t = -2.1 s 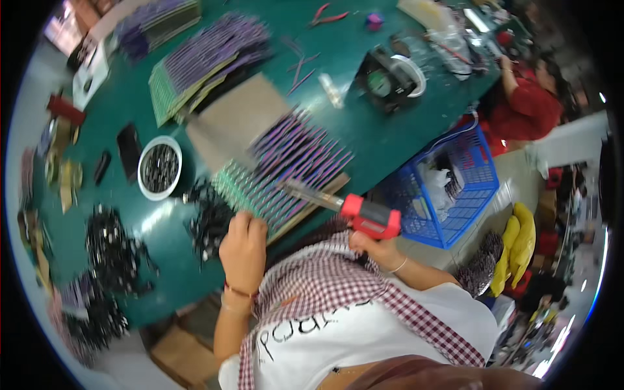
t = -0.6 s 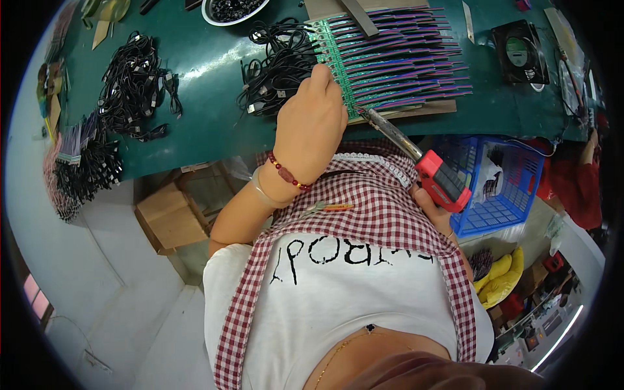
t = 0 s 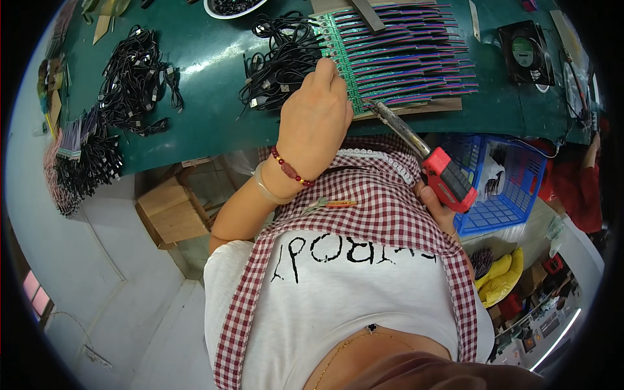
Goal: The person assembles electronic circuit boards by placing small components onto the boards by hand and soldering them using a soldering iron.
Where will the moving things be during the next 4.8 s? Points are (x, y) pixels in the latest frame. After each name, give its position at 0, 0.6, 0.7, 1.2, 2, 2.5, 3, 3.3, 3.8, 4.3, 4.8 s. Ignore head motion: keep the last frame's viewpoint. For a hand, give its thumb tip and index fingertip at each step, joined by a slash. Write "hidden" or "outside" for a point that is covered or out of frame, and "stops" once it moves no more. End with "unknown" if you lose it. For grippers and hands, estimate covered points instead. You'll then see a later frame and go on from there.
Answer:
red soldering gun: (439, 170) (473, 152) (476, 148) (458, 131) (409, 104) (395, 102) (455, 84) (431, 78) (434, 93) (431, 87) (419, 91)
black USB cable: hidden hidden hidden (221, 75) (331, 135) (357, 130) (335, 130) (297, 125) stops
left hand: (343, 99)/(338, 95) (322, 89)/(309, 77) (254, 66)/(237, 62) (224, 80)/(222, 66) (332, 127)/(338, 122) (354, 142)/(356, 135) (354, 121)/(350, 123) (371, 125)/(363, 124) (370, 130)/(366, 143) (369, 133)/(365, 129) (365, 132)/(363, 129)
right hand: (418, 191)/(420, 181) (452, 168)/(451, 146) (455, 163)/(455, 142) (438, 151)/(439, 138) (380, 146)/(387, 117) (374, 137)/(392, 105) (414, 117)/(426, 88) (389, 115)/(390, 101) (384, 136)/(398, 92) (389, 126)/(391, 114) (381, 135)/(383, 126)

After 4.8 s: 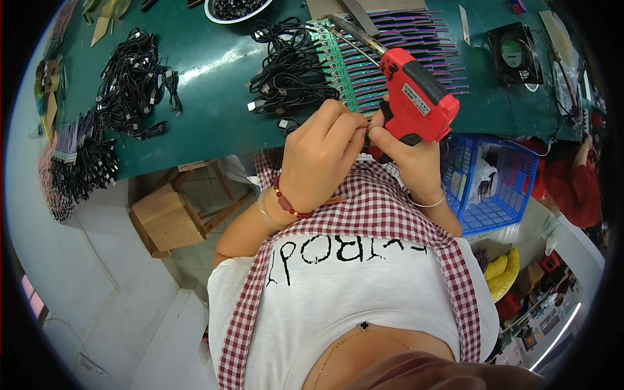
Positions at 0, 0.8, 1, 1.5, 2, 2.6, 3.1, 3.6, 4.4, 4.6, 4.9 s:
red soldering gun: (409, 90) (436, 174) (430, 173) (437, 176) (431, 180) (435, 176) (432, 174) (448, 173) (459, 31) (427, 20) (425, 20)
flat metal file: (359, 14) (359, 14) (359, 14) (359, 14) (359, 14) (359, 14) (359, 14) (359, 14) (359, 14) (349, 4) outside
black USB cable: (289, 126) (272, 128) (271, 129) (272, 130) (271, 129) (271, 129) (272, 129) (273, 130) hidden hidden hidden
left hand: (359, 129)/(357, 126) (341, 112)/(340, 109) (341, 112)/(340, 109) (340, 112)/(339, 108) (340, 113)/(339, 110) (340, 114)/(340, 110) (339, 112)/(338, 108) (340, 114)/(338, 109) (329, 97)/(330, 86) (321, 32)/(310, 17) (314, 35)/(303, 30)
right hand: (374, 133)/(376, 124) (413, 191)/(419, 186) (409, 192)/(416, 186) (414, 194)/(419, 185) (406, 197)/(412, 192) (412, 193)/(415, 188) (409, 189)/(414, 186) (426, 189)/(424, 179) (448, 41)/(431, 17) (416, 31)/(401, 14) (406, 30)/(397, 14)

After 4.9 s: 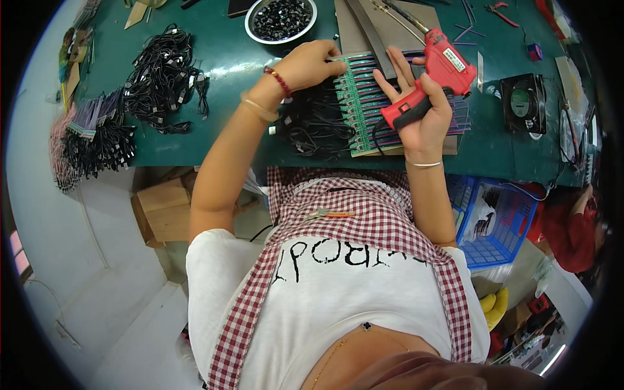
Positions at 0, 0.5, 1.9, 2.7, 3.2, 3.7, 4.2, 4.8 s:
red soldering gun: (443, 68) (436, 69) (432, 74) stops
green circuit board panel with purple wires: (378, 103) (368, 106) stops
flat metal file: (371, 35) (357, 35) (357, 38) (370, 43) (372, 42) (371, 48) (373, 49) (375, 53)
left hand: (341, 66)/(331, 59) (344, 70)/(344, 68) (351, 74)/(332, 70) (335, 113)/(320, 113) (352, 112)/(335, 116) (351, 114)/(323, 112) (353, 105)/(332, 113) (350, 93)/(323, 112)
right hand: (424, 76)/(419, 59) (414, 79)/(412, 62) (406, 82)/(408, 65) stops

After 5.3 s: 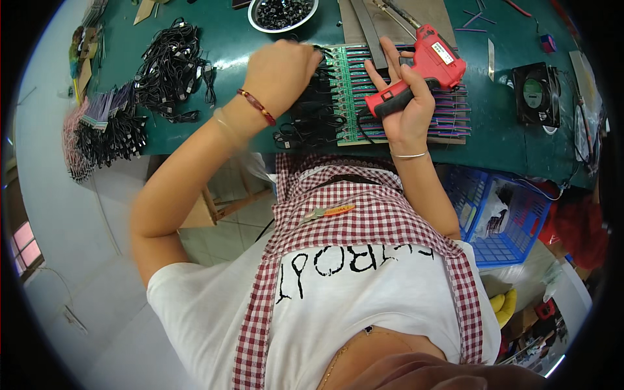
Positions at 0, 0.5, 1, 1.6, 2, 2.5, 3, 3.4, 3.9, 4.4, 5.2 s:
red soldering gun: (434, 60) (432, 59) (433, 62) (446, 69) (446, 68) (439, 62) (447, 56) (460, 53) (455, 53) stops
green circuit board panel with purple wires: (368, 92) (365, 91) (366, 93) (367, 100) (375, 97) (376, 93) (382, 87) (374, 83) (372, 84) (374, 89) (371, 90)
flat metal file: (369, 27) (367, 25) (369, 35) (379, 48) (379, 40) (366, 22) (367, 11) (373, 10) stops
left hand: (323, 67)/(306, 68) (348, 73)/(336, 54) (350, 73)/(344, 41) (364, 77)/(354, 41) (366, 75)/(354, 38) (360, 61)/(343, 53) (355, 50)/(351, 55) (343, 44)/(342, 46) (351, 46)/(353, 44) (346, 48)/(342, 47) (334, 110)/(321, 95)
right hand: (403, 66)/(408, 51) (401, 68)/(408, 50) (405, 70)/(409, 54) (418, 73)/(426, 48) (421, 75)/(422, 58) (411, 68)/(414, 56) (435, 50)/(429, 46) (442, 55)/(438, 47) (435, 59)/(433, 50) (439, 62)/(436, 51) (432, 62)/(431, 51)

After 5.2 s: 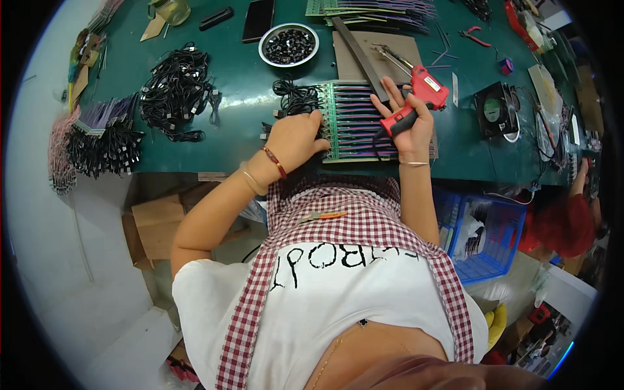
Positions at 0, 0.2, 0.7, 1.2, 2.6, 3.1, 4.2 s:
red soldering gun: (425, 90) (425, 91) (426, 89) (424, 88) (418, 86) (428, 103) (432, 109)
green circuit board panel with purple wires: (359, 121) (359, 122) (353, 118) (353, 118) (324, 106) (112, 128) (99, 131)
flat metal file: (362, 58) (362, 58) (362, 56) (364, 61) (349, 50) (358, 59) (360, 65)
left hand: (326, 139)/(315, 125) (326, 143)/(320, 121) (324, 132)/(319, 119) (330, 166)/(324, 124) (307, 139)/(313, 107) (113, 130)/(139, 101) (83, 152)/(78, 153)
right hand: (409, 96)/(408, 88) (409, 97)/(408, 88) (410, 94)/(408, 85) (407, 95)/(406, 86) (404, 94)/(402, 83) (415, 105)/(409, 94) (416, 118)/(413, 105)

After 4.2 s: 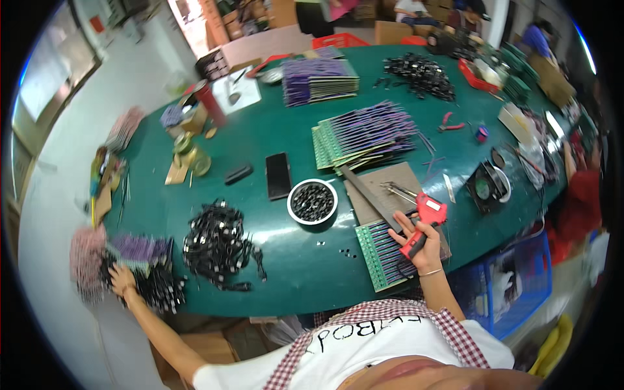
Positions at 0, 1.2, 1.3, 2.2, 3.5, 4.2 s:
red soldering gun: (429, 212) (427, 207) (428, 208) (424, 211) (411, 234) (392, 250)
left hand: (123, 265)/(116, 264) (370, 259)/(367, 265) (373, 259)/(370, 265) (374, 255)/(369, 260) (379, 263)/(381, 260) (379, 278)/(377, 281)
right hand: (419, 223)/(415, 214) (416, 218)/(413, 211) (417, 217)/(414, 211) (413, 222)/(410, 214) (397, 258)/(396, 247) (389, 274)/(393, 259)

